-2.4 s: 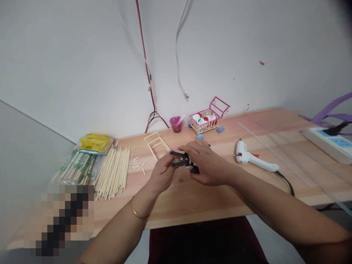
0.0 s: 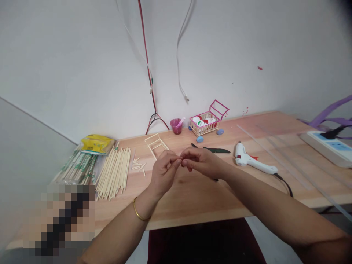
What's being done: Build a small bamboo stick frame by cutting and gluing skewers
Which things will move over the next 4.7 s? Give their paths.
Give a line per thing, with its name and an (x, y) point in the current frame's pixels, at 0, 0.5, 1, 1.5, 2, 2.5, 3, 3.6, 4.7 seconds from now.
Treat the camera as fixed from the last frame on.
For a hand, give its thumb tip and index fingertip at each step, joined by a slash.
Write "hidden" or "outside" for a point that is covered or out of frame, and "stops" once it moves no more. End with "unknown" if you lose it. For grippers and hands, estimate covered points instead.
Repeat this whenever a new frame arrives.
small bamboo stick frame: (158, 147) (160, 147) (165, 147) (178, 153) (176, 154) stops
short bamboo stick piece: (180, 159) (185, 149) (181, 148) (180, 153) (182, 152) (181, 154) stops
left hand: (180, 162)/(183, 162) (169, 158)/(167, 154) (169, 151)/(170, 151) (180, 156)/(178, 154) (179, 156)/(177, 157) (179, 156)/(177, 159) (178, 157)/(176, 161) (173, 152)/(177, 158) (178, 156)/(176, 160)
right hand: (183, 163)/(182, 163) (188, 153)/(186, 152) (189, 150)/(184, 149) (187, 155)/(181, 154) (185, 153)/(186, 149) (185, 153)/(189, 159) (184, 154)/(190, 161) (185, 153)/(190, 161) (182, 156)/(187, 161)

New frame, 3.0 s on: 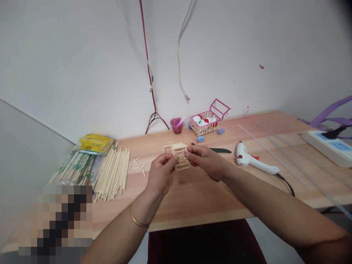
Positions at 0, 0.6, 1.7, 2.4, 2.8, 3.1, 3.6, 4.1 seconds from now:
left hand: (179, 157)/(176, 161) (173, 152)/(178, 158) (179, 156)/(177, 161) (176, 157)/(176, 162) (175, 154)/(179, 158) (176, 155)/(175, 160) stops

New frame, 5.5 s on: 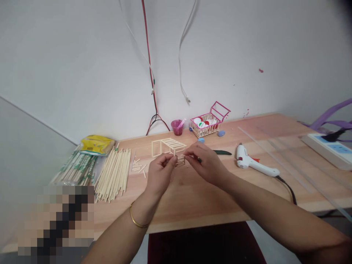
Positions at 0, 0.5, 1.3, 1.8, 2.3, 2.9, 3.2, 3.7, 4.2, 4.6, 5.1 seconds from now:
black wire stripper pliers: (221, 153) (221, 153) (221, 153) (196, 155) (186, 148) (182, 156) (183, 157) (183, 158) stops
small bamboo stick frame: (169, 150) (150, 147) (147, 150) stops
left hand: (176, 157)/(177, 160) (161, 156)/(161, 157) (178, 159)/(178, 160) (178, 158)/(177, 157) (175, 157)/(175, 157) (176, 160)/(178, 161) (176, 160)/(179, 162) stops
right hand: (187, 156)/(184, 158) (183, 159)/(184, 164) (190, 169)/(189, 154) (202, 167)/(203, 155) (195, 161)/(185, 148) (198, 169)/(182, 149) (199, 170)/(183, 150) (195, 169)/(182, 149) (196, 171)/(181, 150) (196, 170)/(181, 149) (191, 167)/(181, 150)

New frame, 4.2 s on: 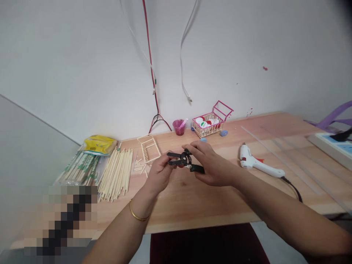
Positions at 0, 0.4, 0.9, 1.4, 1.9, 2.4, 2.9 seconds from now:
black wire stripper pliers: (184, 159) (185, 160) (184, 159) (185, 160) (185, 159) (185, 159) (194, 153)
left hand: (178, 160)/(182, 164) (179, 161)/(183, 165) (176, 160)/(181, 164) (178, 160)/(182, 166) (178, 161)/(180, 167) (177, 161)/(180, 164) (177, 158)/(182, 153)
right hand: (199, 171)/(183, 150) (198, 171)/(184, 149) (194, 167)/(184, 150) (198, 170)/(183, 150) (197, 170)/(183, 149) (194, 167)/(184, 150) (197, 160)/(198, 150)

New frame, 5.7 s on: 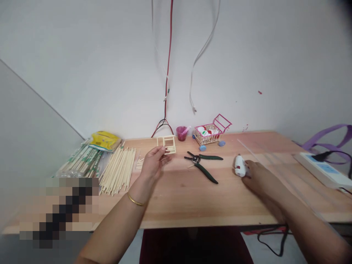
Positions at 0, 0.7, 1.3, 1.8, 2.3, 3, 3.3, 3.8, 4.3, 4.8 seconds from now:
small bamboo stick frame: (167, 145) (170, 145) (174, 144) (175, 143) (175, 144) (175, 144) (169, 144) stops
white hot glue gun: (240, 166) (196, 155) (198, 154) (197, 155) (197, 154) (198, 154) (204, 152) (202, 153) (201, 152) (203, 150)
left hand: (167, 148)/(166, 148) (172, 151)/(172, 153) (175, 152)/(174, 155) (175, 152)/(175, 155) (175, 152)/(174, 155) (176, 152)/(176, 156) (171, 149)/(170, 152) stops
right hand: (247, 176)/(243, 167) (187, 160)/(190, 168) (189, 161)/(192, 166) (189, 161)/(192, 167) (189, 161)/(192, 168) (189, 161)/(193, 165) (194, 158)/(195, 160) (193, 159)/(193, 158) (192, 159)/(192, 158) (194, 155)/(196, 155)

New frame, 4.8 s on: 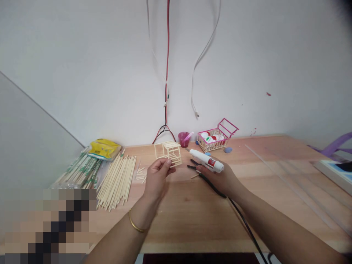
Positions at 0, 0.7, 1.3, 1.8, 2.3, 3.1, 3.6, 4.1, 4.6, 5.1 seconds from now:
small bamboo stick frame: (169, 154) (169, 155) (169, 156) (181, 159) (181, 158) (182, 160) (183, 164) (182, 167) (183, 164) (188, 160)
short bamboo stick piece: (195, 177) (195, 177) (190, 170) (187, 163) (187, 164) (186, 167) (186, 170) (184, 173) (185, 170) hidden
white hot glue gun: (207, 161) (251, 179) (257, 185) stops
left hand: (172, 160)/(171, 162) (170, 159)/(169, 160) (171, 160)/(171, 161) (185, 168)/(186, 167) (185, 170)/(187, 169) (182, 167)/(181, 168) (187, 169)/(184, 164) (186, 170)/(185, 170) (187, 172)/(185, 163) (186, 175)/(187, 165)
right hand: (198, 166)/(200, 165) (246, 181)/(249, 175) (192, 167)/(193, 171) (192, 165)/(190, 163) (193, 165)/(191, 165) (193, 167)/(192, 168) (191, 172)/(192, 177) (188, 176)/(191, 180) (190, 171)/(192, 176) (196, 165)/(199, 170)

